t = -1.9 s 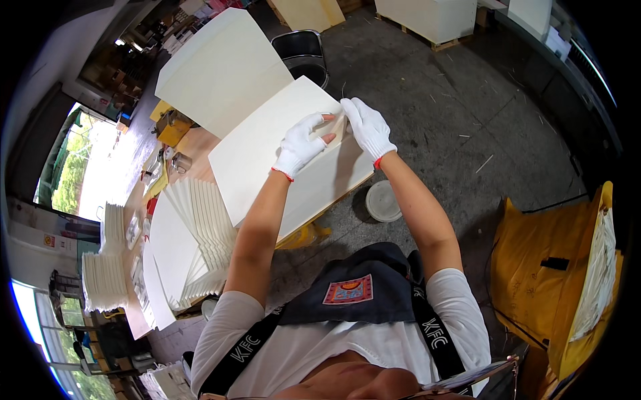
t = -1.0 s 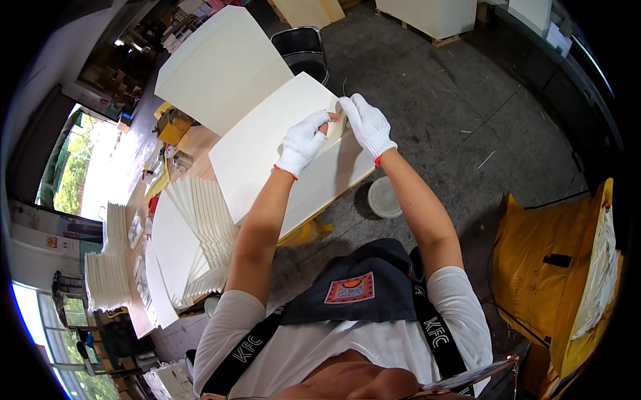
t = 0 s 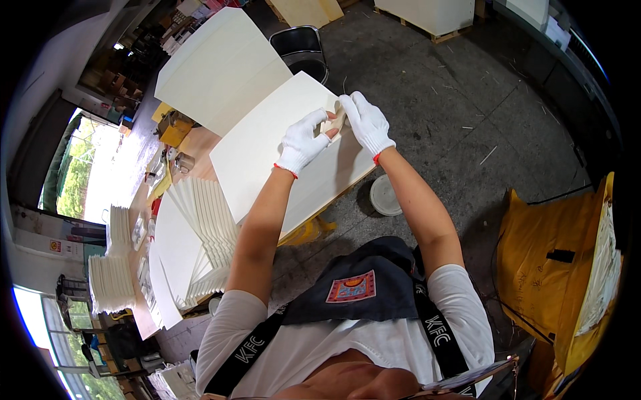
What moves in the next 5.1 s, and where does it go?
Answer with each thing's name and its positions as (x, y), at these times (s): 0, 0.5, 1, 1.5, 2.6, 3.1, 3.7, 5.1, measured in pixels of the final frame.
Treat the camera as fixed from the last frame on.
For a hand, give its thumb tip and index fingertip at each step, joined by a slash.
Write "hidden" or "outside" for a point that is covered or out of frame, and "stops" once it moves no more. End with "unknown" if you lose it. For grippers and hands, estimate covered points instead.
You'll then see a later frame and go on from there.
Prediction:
right hand: (344, 99)/(348, 106) (364, 95)/(371, 105) (342, 117)/(352, 107) (345, 99)/(347, 106) (346, 102)/(348, 107) stops

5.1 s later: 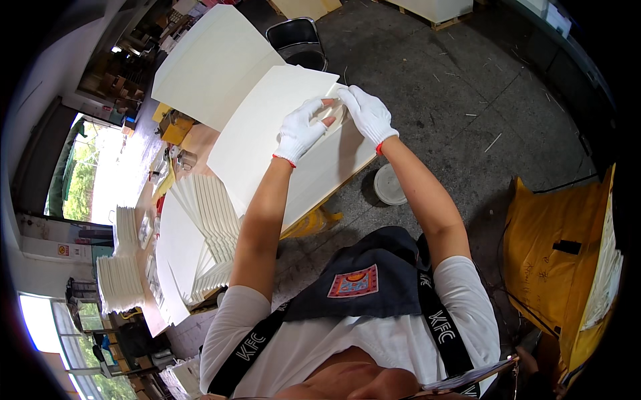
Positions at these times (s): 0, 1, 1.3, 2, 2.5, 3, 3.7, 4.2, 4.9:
right hand: (343, 93)/(347, 99) (343, 95)/(348, 99) (343, 95)/(347, 99) (346, 97)/(346, 99) (353, 97)/(364, 101) (341, 114)/(355, 105) (342, 93)/(344, 98) stops

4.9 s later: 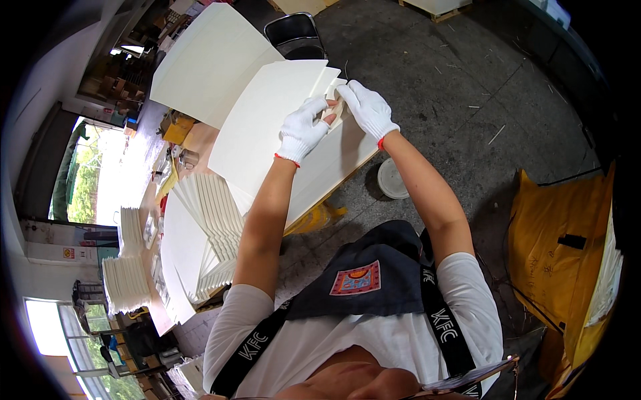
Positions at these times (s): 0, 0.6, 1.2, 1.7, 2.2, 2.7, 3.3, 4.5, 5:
bunch of white paper sheets: (256, 121) (259, 119) (255, 127) (291, 161) (210, 202) (170, 248) (174, 240) (178, 235) (178, 235)
left hand: (329, 116)/(331, 105) (333, 117)/(334, 102) (309, 168)/(308, 159) (273, 220)/(285, 201) (234, 258)/(229, 250) (188, 268)/(187, 264) (196, 264)/(197, 258) (331, 122)/(322, 108) (326, 117)/(326, 104)
right hand: (344, 90)/(345, 94) (344, 92)/(348, 93) (304, 120)/(302, 123) (362, 154)/(358, 150) (279, 161)/(277, 155) (193, 236)/(206, 233) (199, 231)/(211, 231) (356, 98)/(371, 103) (334, 91)/(348, 98)

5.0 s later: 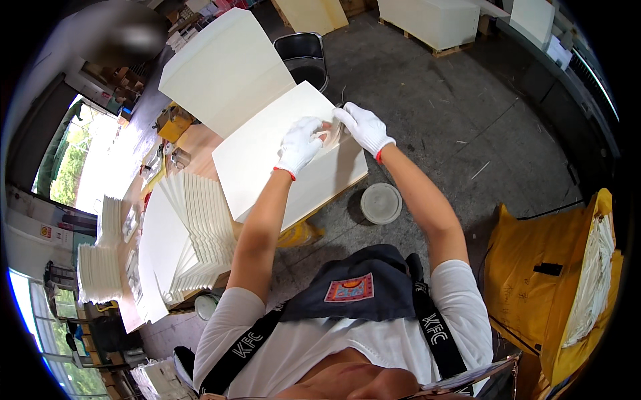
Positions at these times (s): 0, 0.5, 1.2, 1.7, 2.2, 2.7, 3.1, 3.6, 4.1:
left hand: (324, 136)/(326, 125) (330, 140)/(328, 125) (328, 135)/(327, 118) (329, 138)/(329, 126) (332, 141)/(329, 129) (328, 139)/(332, 125) (328, 139)/(334, 121) (332, 129)/(333, 114) (330, 137)/(330, 124)
right hand: (336, 113)/(347, 121) (344, 111)/(349, 124) (343, 112)/(348, 123) (343, 113)/(347, 122) (344, 112)/(348, 122) (344, 113)/(347, 121) (346, 125)/(361, 129) (336, 122)/(345, 118) (344, 114)/(345, 119)

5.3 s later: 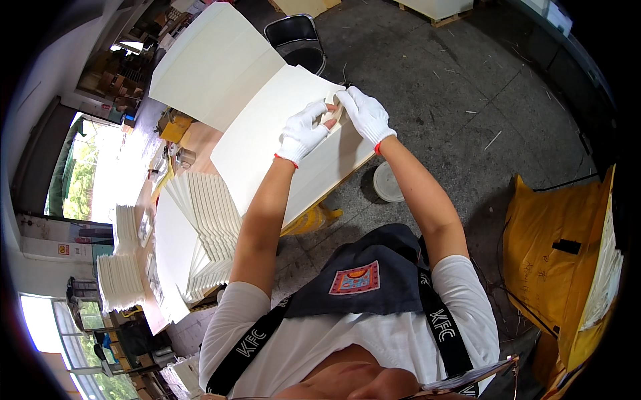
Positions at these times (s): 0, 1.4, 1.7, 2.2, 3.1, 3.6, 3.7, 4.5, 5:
left hand: (332, 121)/(330, 109) (328, 113)/(331, 96) (331, 122)/(330, 104) (331, 121)/(332, 110) stops
right hand: (342, 95)/(345, 100) (334, 101)/(340, 100) (341, 96)/(344, 99) (342, 100)/(345, 101) (343, 102)/(344, 100) (343, 99)/(346, 101) (343, 99)/(347, 101) (347, 104)/(363, 104) (339, 114)/(358, 107)

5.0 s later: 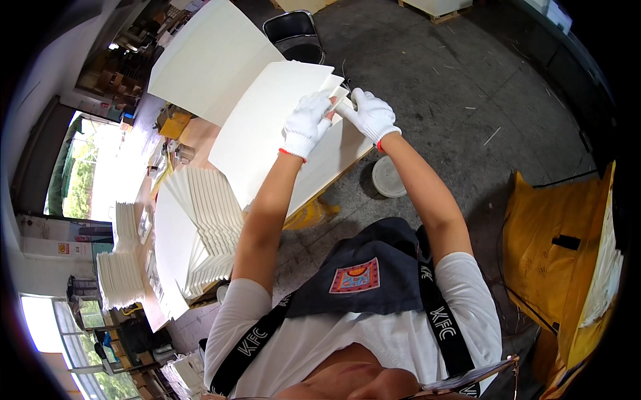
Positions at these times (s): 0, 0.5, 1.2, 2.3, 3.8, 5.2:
bunch of white paper sheets: (258, 122) (258, 119) (258, 119) (257, 120) (257, 122) (144, 231)
left hand: (332, 115)/(332, 102) (329, 109)/(330, 94) (328, 114)/(327, 99) (331, 117)/(331, 104) (308, 150)/(308, 140) (168, 267)/(165, 263)
right hand: (337, 107)/(357, 101) (333, 101)/(342, 94) (340, 92)/(342, 92) (340, 94)/(343, 95) (307, 116)/(303, 119) (172, 226)/(188, 226)

